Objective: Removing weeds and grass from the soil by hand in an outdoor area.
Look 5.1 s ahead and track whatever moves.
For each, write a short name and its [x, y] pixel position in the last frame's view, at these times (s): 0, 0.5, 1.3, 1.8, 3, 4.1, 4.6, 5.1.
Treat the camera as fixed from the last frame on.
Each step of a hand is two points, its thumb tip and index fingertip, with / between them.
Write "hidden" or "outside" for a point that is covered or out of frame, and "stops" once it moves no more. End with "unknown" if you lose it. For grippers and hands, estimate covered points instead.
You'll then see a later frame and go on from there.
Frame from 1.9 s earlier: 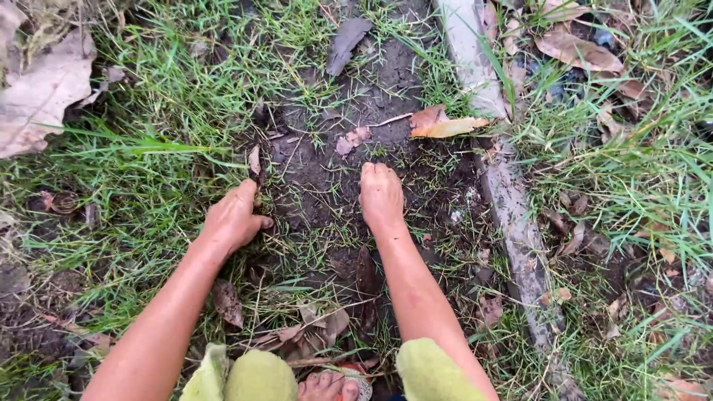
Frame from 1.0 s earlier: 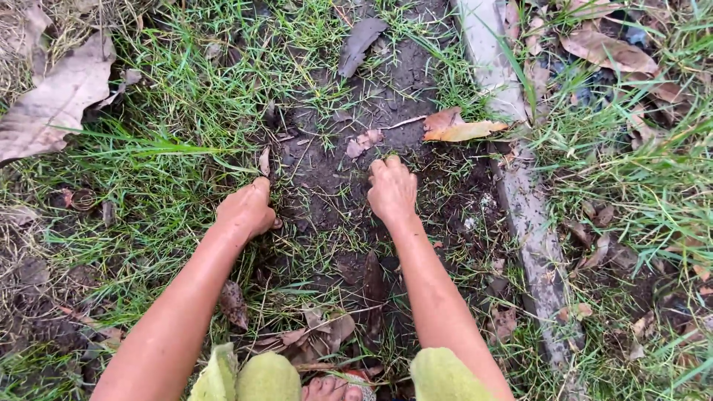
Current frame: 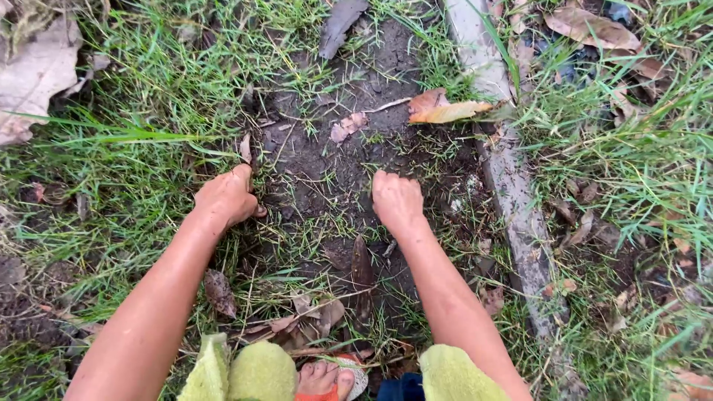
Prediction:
clump of grass: hidden hidden hidden hidden [264, 242] [242, 255] hidden hidden
left hand: [260, 209]/[245, 188] [257, 207]/[245, 189] [264, 213]/[245, 191] [263, 213]/[248, 195] [245, 244]/[257, 220] [232, 259]/[238, 244] [338, 237]/[344, 213] [349, 235]/[358, 214]
right hand: [374, 198]/[388, 188] [385, 229]/[401, 232] [353, 212]/[362, 183] [357, 213]/[353, 188] [444, 206]/[440, 200] [369, 233]/[373, 231] [416, 246]/[404, 228] [392, 261]/[385, 256]

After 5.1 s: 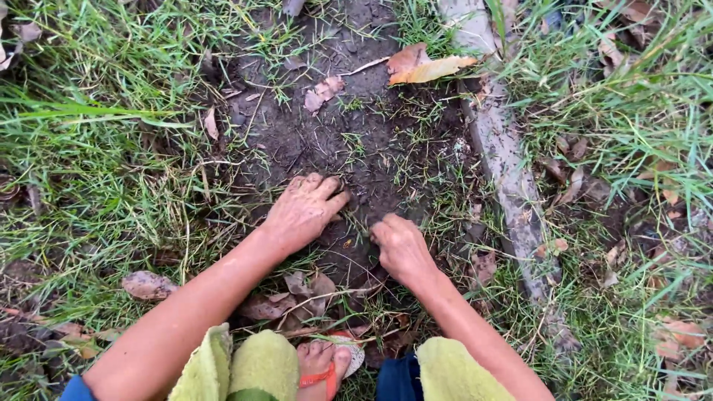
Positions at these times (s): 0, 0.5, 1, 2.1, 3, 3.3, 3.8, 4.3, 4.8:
long green grass blade: [100, 111] [100, 111] [100, 111] [100, 111] [100, 111] [100, 111] [100, 111] [100, 111] [170, 137]
clump of grass: hidden hidden [239, 279] hidden [171, 209] hidden hidden hidden hidden
left hand: [335, 215]/[344, 192] [338, 222]/[341, 209] [220, 291]/[216, 282] [314, 236]/[277, 224] [254, 248]/[225, 241] [257, 201]/[271, 175] [246, 154]/[254, 121] [278, 213]/[285, 214] [206, 137]/[197, 146]
right hand: [384, 240]/[376, 234] [403, 216]/[405, 217] [388, 180]/[389, 173] [336, 205]/[334, 202] [311, 201]/[320, 172] [345, 201]/[336, 197] [427, 187]/[445, 156] [428, 187]/[436, 180] [427, 185]/[432, 179]

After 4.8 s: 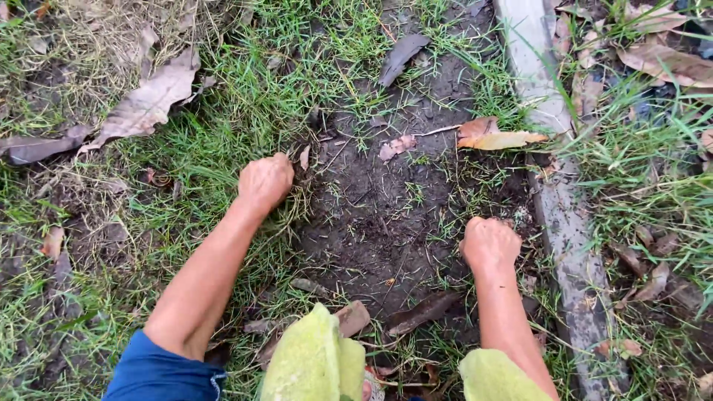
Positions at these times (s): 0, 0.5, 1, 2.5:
long green grass blade: [263, 157] [291, 177] [292, 215] [292, 215]
left hand: [285, 161]/[278, 167] [293, 199]/[284, 209] [302, 276]/[286, 272] [245, 208]/[237, 217]

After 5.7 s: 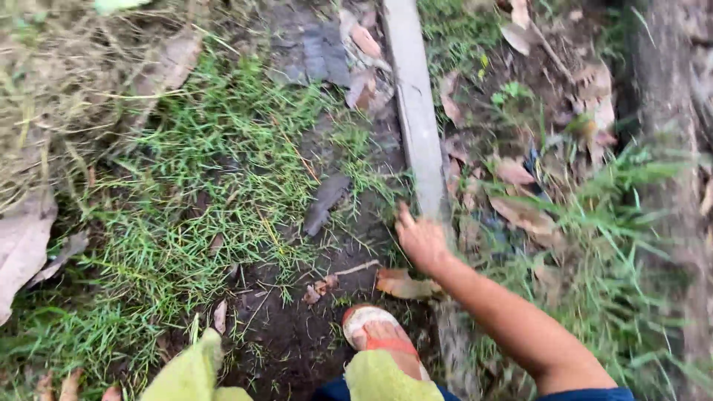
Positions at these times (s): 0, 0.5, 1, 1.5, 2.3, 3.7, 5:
right hand: [409, 240]/[401, 224] [417, 253]/[408, 250] [426, 237]/[428, 227] [435, 281]/[433, 273] [423, 266]/[420, 259] [314, 194]/[308, 171] [346, 217]/[338, 213]

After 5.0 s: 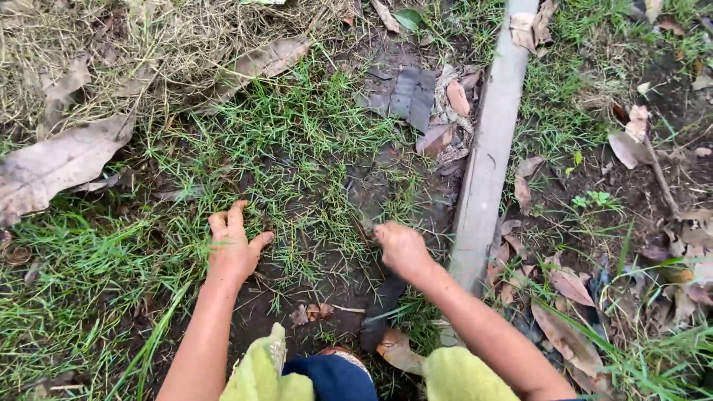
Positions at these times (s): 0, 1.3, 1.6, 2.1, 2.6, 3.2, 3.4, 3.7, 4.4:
small muddy grass tuft: hidden [406, 223] [374, 271] [392, 228] hidden hidden hidden hidden hidden
left hand: [270, 236]/[241, 201] [262, 236]/[233, 202] [261, 239]/[236, 206] [285, 230]/[261, 199] [307, 251]/[309, 247] [270, 253]/[247, 226] [272, 255]/[245, 227] [266, 257]/[243, 233] [267, 263]/[241, 236]
right hand: [392, 237]/[387, 231] [423, 235]/[426, 222] [398, 287]/[386, 283] [408, 236]/[404, 224] [346, 182]/[346, 167] [346, 238]/[350, 236] [293, 203]/[296, 174] [292, 208]/[288, 206] [354, 211]/[352, 205]

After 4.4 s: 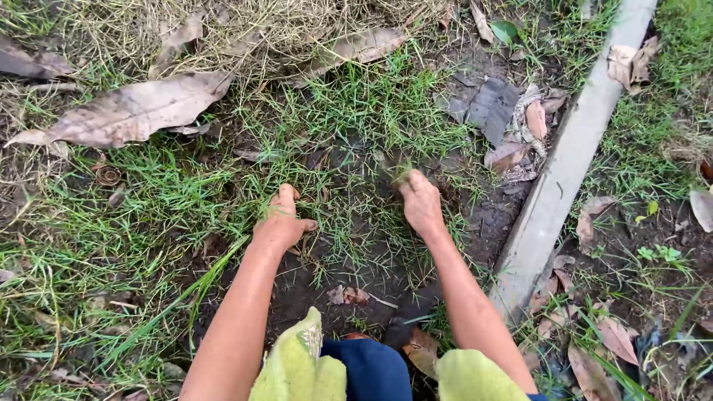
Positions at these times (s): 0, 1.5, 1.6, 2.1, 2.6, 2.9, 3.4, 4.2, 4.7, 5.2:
left hand: [316, 225]/[293, 197] [332, 226]/[335, 217] [332, 230]/[332, 221] [316, 217]/[305, 202] [314, 212]/[324, 202] [303, 197]/[310, 204] [282, 224]/[300, 204] [299, 233]/[308, 218] [312, 206]/[321, 199] [221, 223]/[229, 218]
right hand: [402, 185]/[400, 179] [379, 193]/[374, 187] [386, 182]/[380, 180] [353, 205]/[345, 187] [368, 191]/[354, 177] [345, 210]/[327, 193] [351, 185]/[336, 169] [335, 175]/[338, 173] [346, 233]/[355, 226] [337, 223]/[322, 219]

